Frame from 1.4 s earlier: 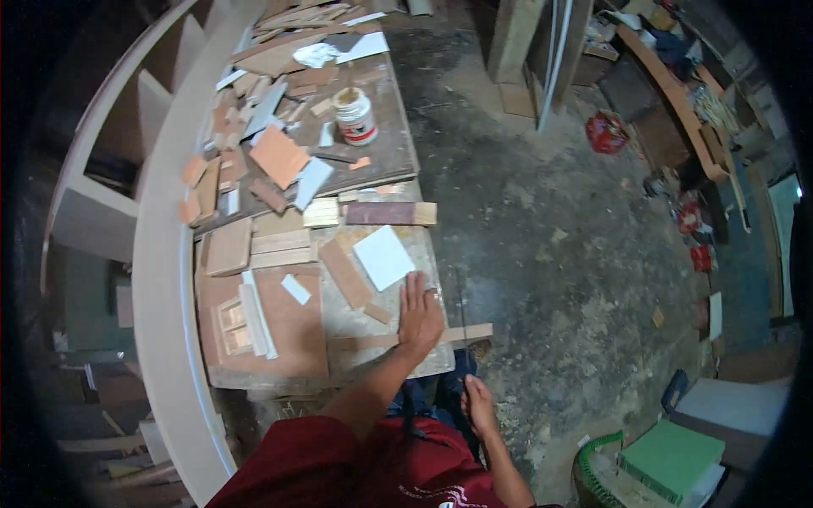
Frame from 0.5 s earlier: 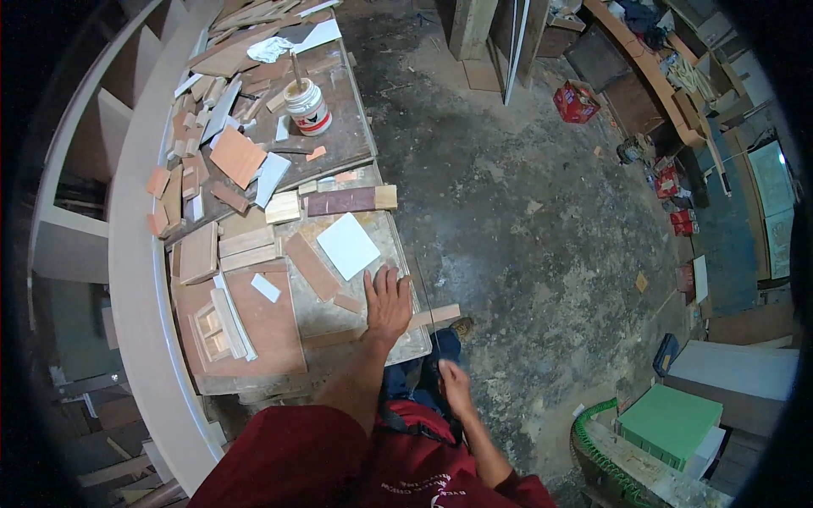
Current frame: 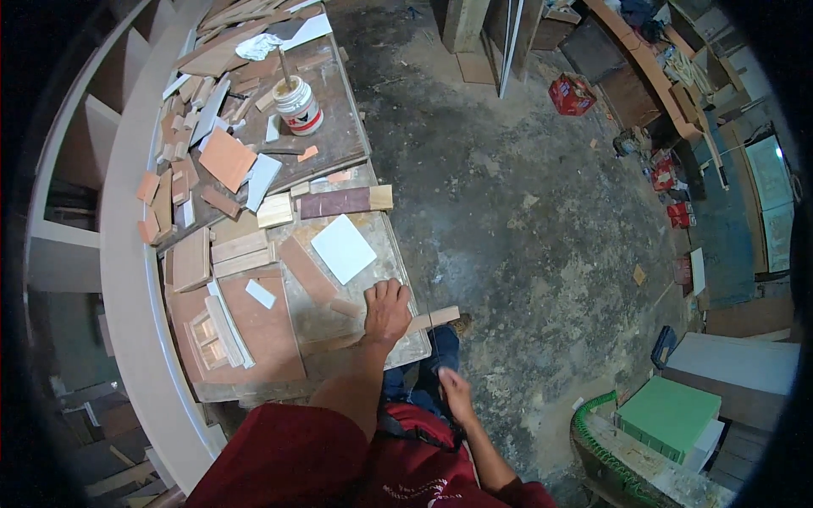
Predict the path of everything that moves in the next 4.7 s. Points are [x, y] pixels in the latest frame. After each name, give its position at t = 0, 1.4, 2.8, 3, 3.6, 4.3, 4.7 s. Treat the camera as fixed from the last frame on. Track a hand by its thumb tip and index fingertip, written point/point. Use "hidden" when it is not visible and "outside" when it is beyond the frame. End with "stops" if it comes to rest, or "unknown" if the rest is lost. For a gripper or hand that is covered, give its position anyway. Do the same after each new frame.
thin-bladed hand saw: [431, 325] [423, 293] [426, 317] [430, 314] [428, 313] [425, 289] [426, 297]
left hand: [402, 301]/[403, 293] [403, 302]/[404, 299] [398, 301]/[397, 279] [400, 301]/[393, 267] [399, 302]/[402, 273] [400, 299]/[405, 280] [405, 304]/[406, 302]
right hand: [440, 366]/[432, 372] [435, 339]/[428, 351] [437, 359]/[429, 367] [438, 357]/[431, 365] [437, 352]/[428, 363] [434, 335]/[425, 346] [435, 346]/[428, 353]

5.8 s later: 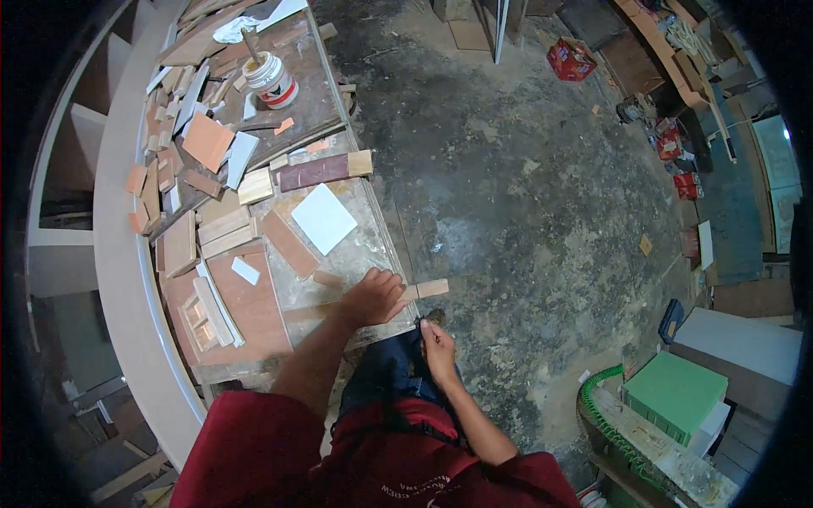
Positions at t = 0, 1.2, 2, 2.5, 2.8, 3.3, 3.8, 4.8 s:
thin-bladed hand saw: [414, 278] [418, 285] [420, 290] [416, 283] [423, 295] [412, 260] [413, 272] [415, 263]
left hand: [405, 308]/[396, 293] [403, 292]/[398, 274] [403, 290]/[395, 274] [405, 287]/[418, 262] [404, 289]/[408, 263] [405, 289]/[395, 274] stops
right hand: [423, 329]/[416, 334] [431, 329]/[430, 327] [434, 333]/[439, 336] [434, 330]/[441, 331] [433, 333]/[439, 336] [425, 307]/[432, 312] [426, 318]/[432, 321] [427, 311]/[435, 315]

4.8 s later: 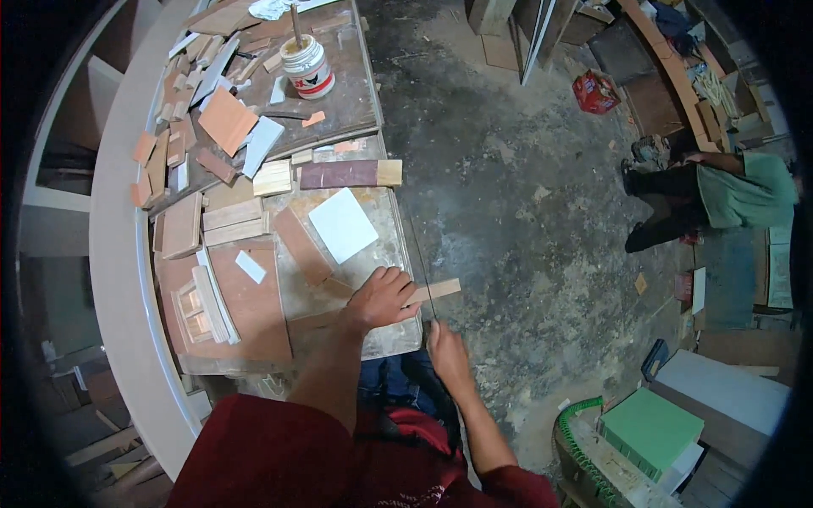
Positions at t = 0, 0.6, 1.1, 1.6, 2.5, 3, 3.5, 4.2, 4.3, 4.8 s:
thin-bladed hand saw: [427, 283] [428, 314] [427, 281] [424, 272] [427, 305] [425, 282] [424, 257] [426, 272] [428, 264] [430, 310]
right hand: [433, 333]/[439, 337] [436, 348]/[439, 352] [435, 330]/[439, 331] [432, 322]/[435, 327] [431, 344]/[437, 343] [432, 330]/[436, 330] [429, 313]/[434, 319] [433, 322]/[437, 328] [432, 314]/[437, 319] [436, 349]/[439, 353]

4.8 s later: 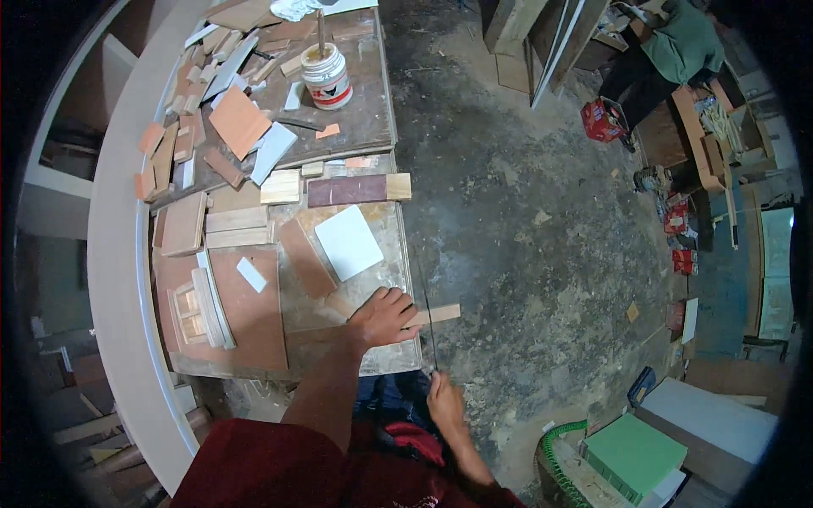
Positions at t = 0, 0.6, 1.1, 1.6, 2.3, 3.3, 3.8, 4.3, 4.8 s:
thin-bladed hand saw: [431, 326] [431, 283] [427, 317] [434, 327] [431, 330] [428, 296] [425, 329] [428, 327] [424, 302]
right hand: [434, 366]/[435, 370] [433, 338]/[435, 341] [434, 358]/[437, 361] [435, 363]/[436, 368] [433, 368]/[435, 373] [432, 346]/[433, 352] [430, 369]/[432, 375] [432, 366]/[434, 371] [427, 348]/[428, 352]

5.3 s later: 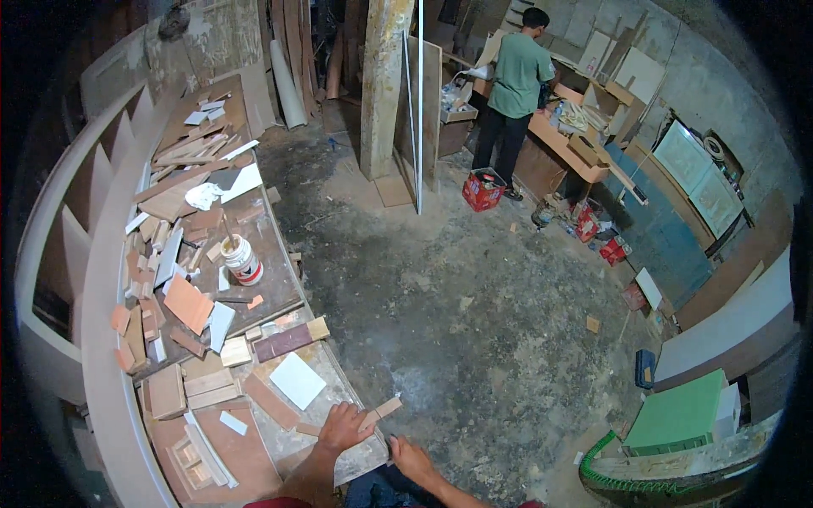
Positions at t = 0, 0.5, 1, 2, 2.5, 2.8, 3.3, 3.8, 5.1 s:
thin-bladed hand saw: [376, 409] [383, 425] [375, 403] [382, 423] [377, 409] [384, 426] [381, 413] [375, 403] [384, 424]

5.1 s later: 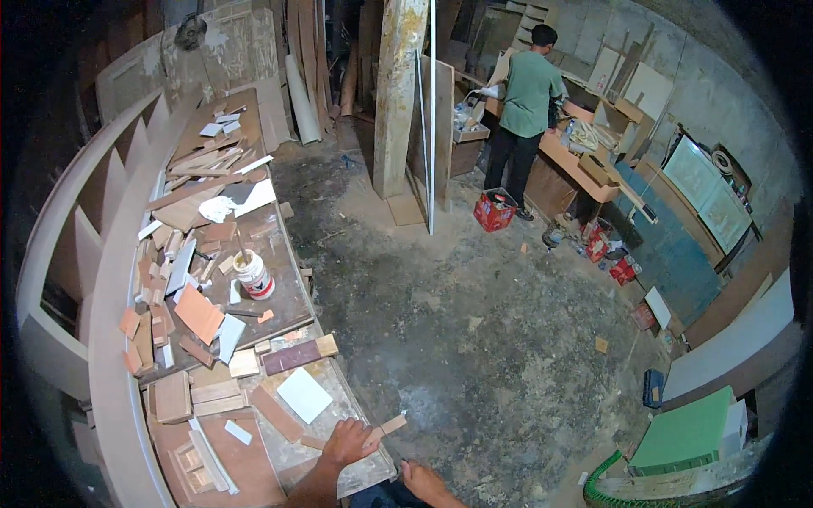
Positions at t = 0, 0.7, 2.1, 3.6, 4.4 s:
thin-bladed hand saw: [387, 439] [388, 431] [377, 414] [378, 420] [385, 427]

